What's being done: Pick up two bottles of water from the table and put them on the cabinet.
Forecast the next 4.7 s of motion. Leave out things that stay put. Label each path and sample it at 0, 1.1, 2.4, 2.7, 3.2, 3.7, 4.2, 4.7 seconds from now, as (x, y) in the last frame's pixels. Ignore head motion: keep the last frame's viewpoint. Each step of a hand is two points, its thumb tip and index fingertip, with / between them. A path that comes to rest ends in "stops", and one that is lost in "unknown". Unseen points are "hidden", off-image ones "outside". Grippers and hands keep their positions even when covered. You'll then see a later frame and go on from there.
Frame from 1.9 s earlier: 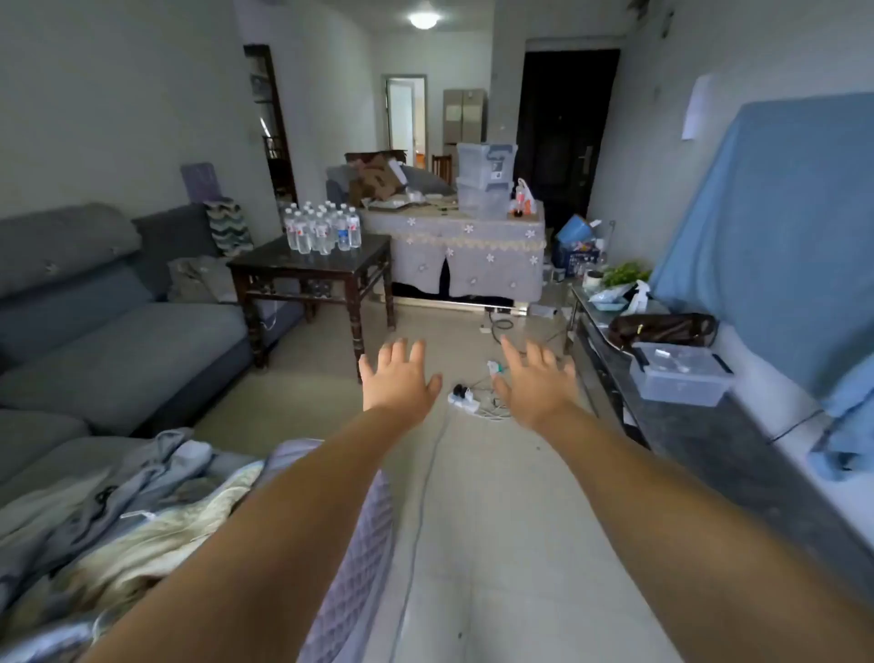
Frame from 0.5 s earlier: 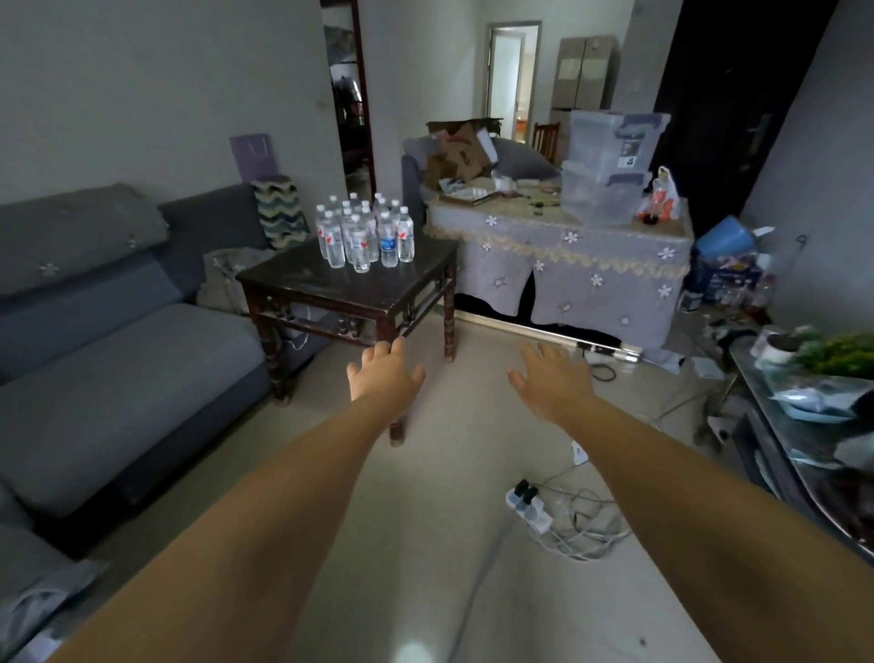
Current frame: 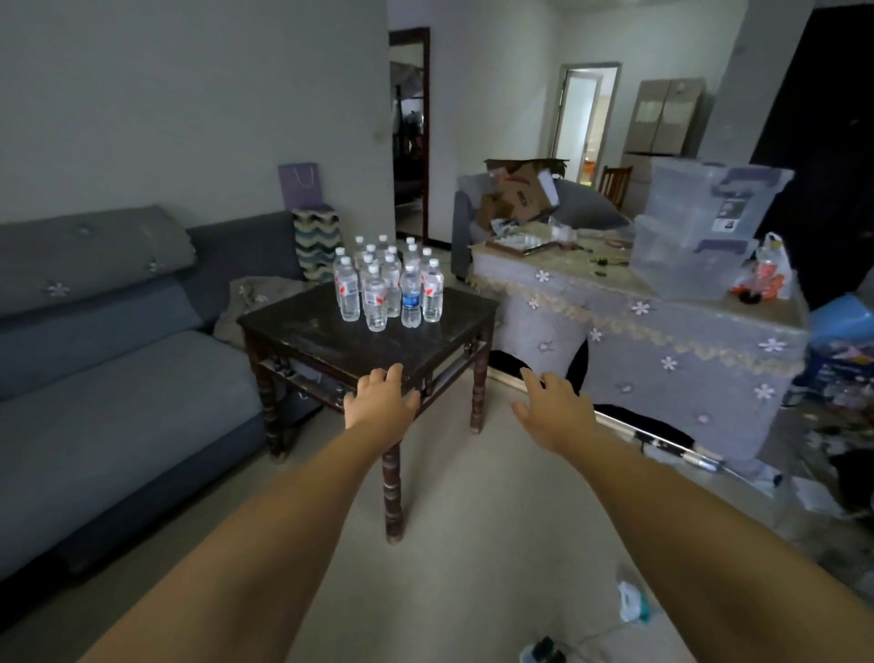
blue-label water bottle: (411, 297) (411, 297) (432, 302) (465, 322) (575, 454) outside hidden hidden
red-label water bottle: (433, 291) (433, 291) (455, 305) (499, 334) (622, 540) outside hidden hidden
left hand: (417, 391)/(397, 364) (419, 293)/(400, 283) (442, 299)/(437, 295) (476, 323)/(477, 321) (584, 466)/(596, 465) outside unknown
right hand: (512, 398)/(524, 369) (440, 293)/(452, 279) (445, 295)/(450, 303) (488, 321)/(505, 330) (612, 502)/(653, 543) outside unknown

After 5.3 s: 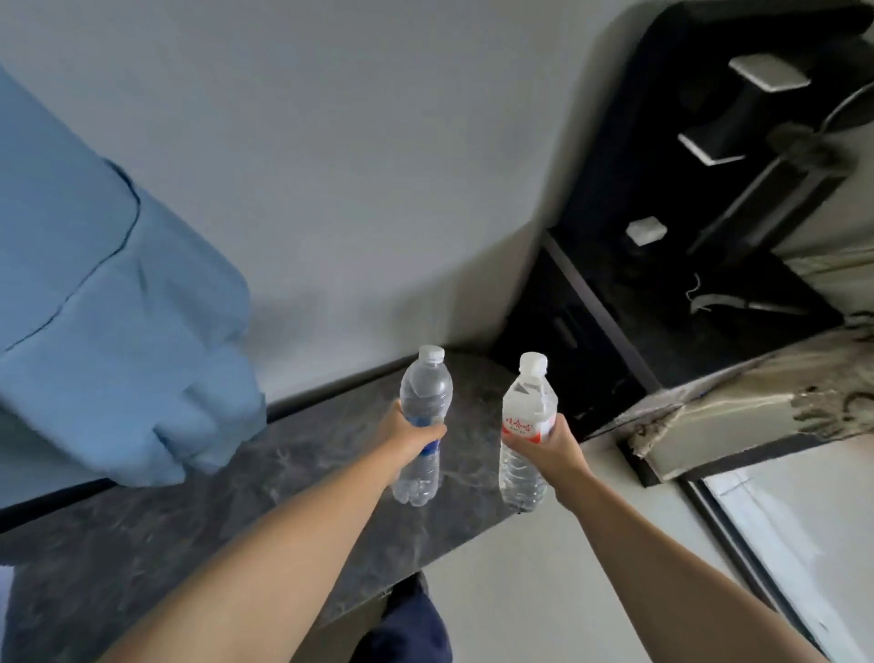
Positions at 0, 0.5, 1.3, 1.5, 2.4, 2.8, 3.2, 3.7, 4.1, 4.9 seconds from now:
blue-label water bottle: (422, 427) (448, 347) stops
red-label water bottle: (526, 432) (502, 339) (486, 340) stops
left hand: (448, 427)/(421, 406) (467, 355)/(448, 343) (469, 361)/(439, 339) (462, 350)/(424, 329) unknown
right hand: (499, 440)/(522, 424) (484, 342)/(498, 330) (487, 362)/(512, 338) (496, 350)/(520, 325) outside unknown

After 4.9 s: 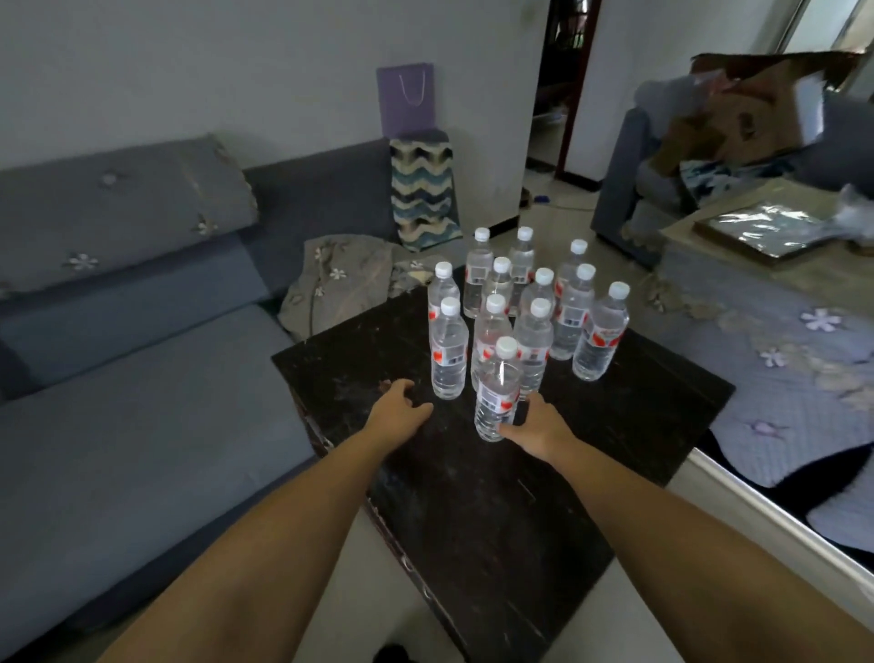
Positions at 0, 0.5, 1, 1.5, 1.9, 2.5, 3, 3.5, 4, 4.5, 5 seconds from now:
red-label water bottle: (449, 350) (449, 346) (451, 368) (645, 567) outside hidden hidden hidden hidden hidden hidden
red-label water bottle: (498, 390) (501, 388) (521, 395) outside hidden hidden hidden hidden hidden hidden hidden
left hand: (432, 403)/(410, 382) (465, 364)/(442, 339) (467, 375)/(468, 362) (674, 593)/(681, 571) outside unknown
right hand: (494, 428)/(514, 397) (474, 401)/(513, 378) (506, 390)/(540, 388) (716, 651)/outside unknown

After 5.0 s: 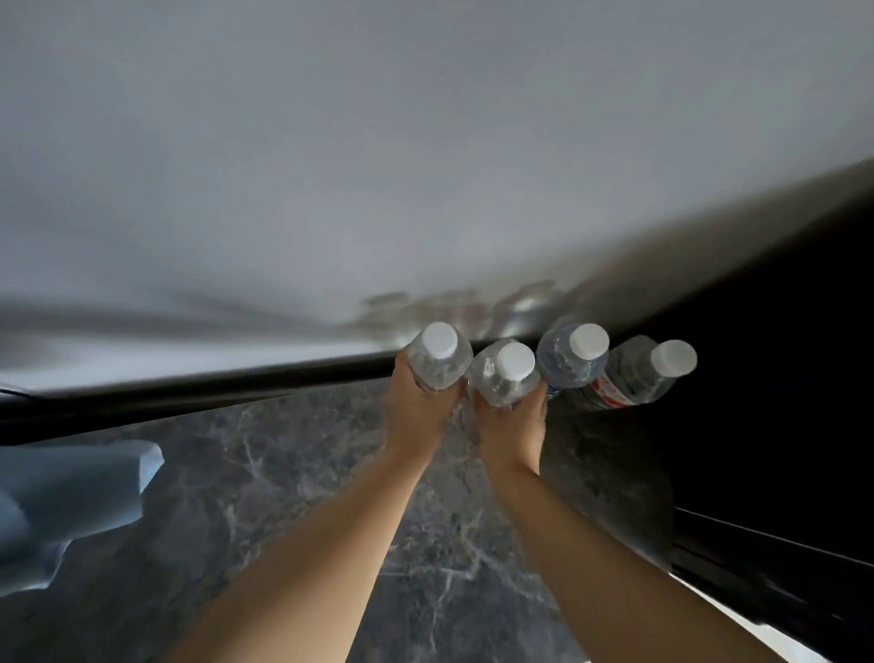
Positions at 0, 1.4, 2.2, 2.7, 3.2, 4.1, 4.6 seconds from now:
red-label water bottle: (503, 377) (509, 353) stops
left hand: (475, 373)/(434, 344) outside unknown
right hand: (474, 387)/(526, 364) outside unknown

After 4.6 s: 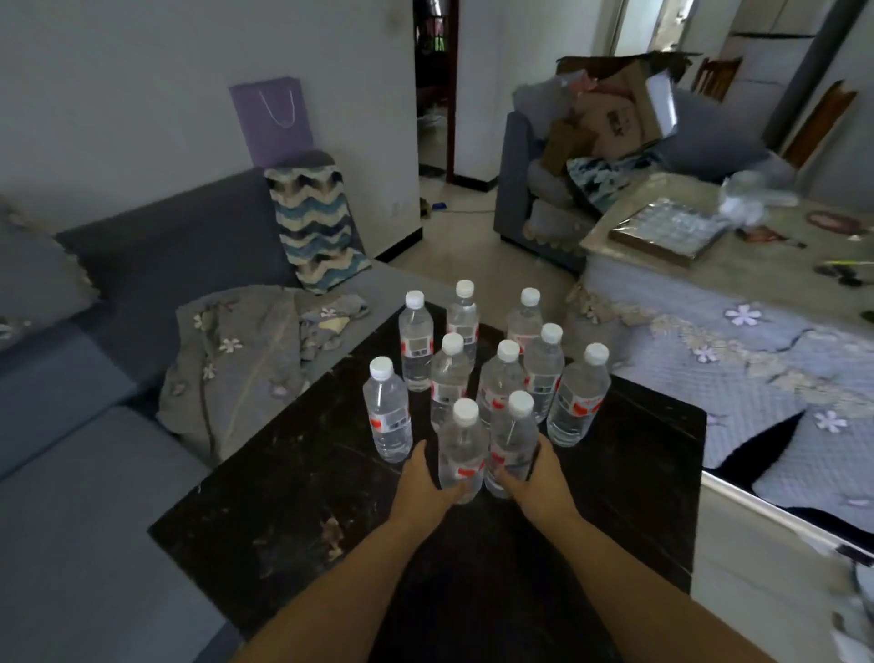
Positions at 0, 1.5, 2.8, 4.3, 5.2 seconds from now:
red-label water bottle: (462, 450) outside hidden hidden hidden

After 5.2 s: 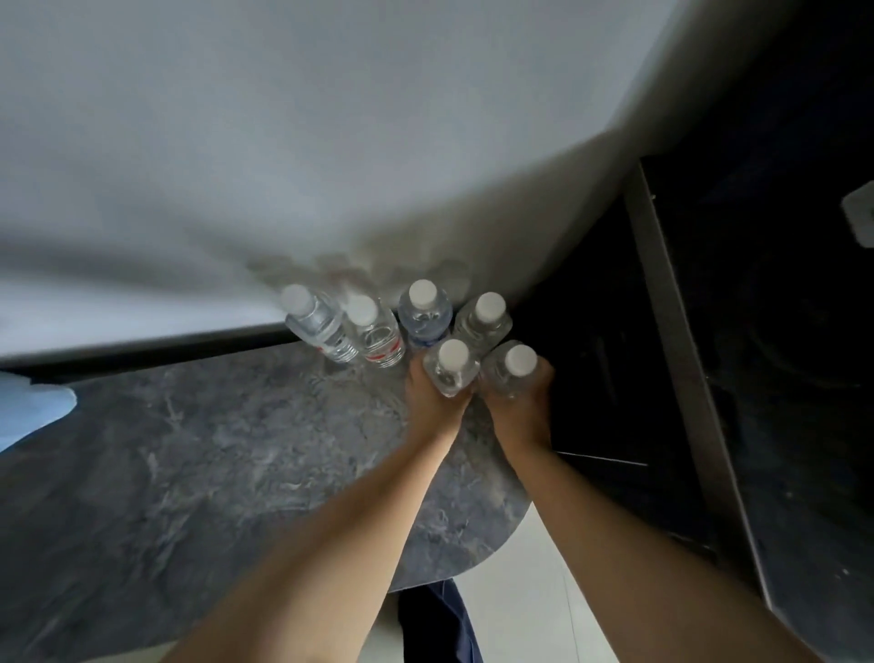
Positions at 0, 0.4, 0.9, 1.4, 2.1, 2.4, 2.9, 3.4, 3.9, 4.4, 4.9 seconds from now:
red-label water bottle: (509, 376) (492, 404) outside hidden hidden hidden hidden hidden hidden hidden hidden
left hand: (480, 376)/(447, 363) (406, 439)/(382, 379) outside unknown
right hand: (477, 372)/(511, 364) (450, 418)/(518, 396) outside unknown

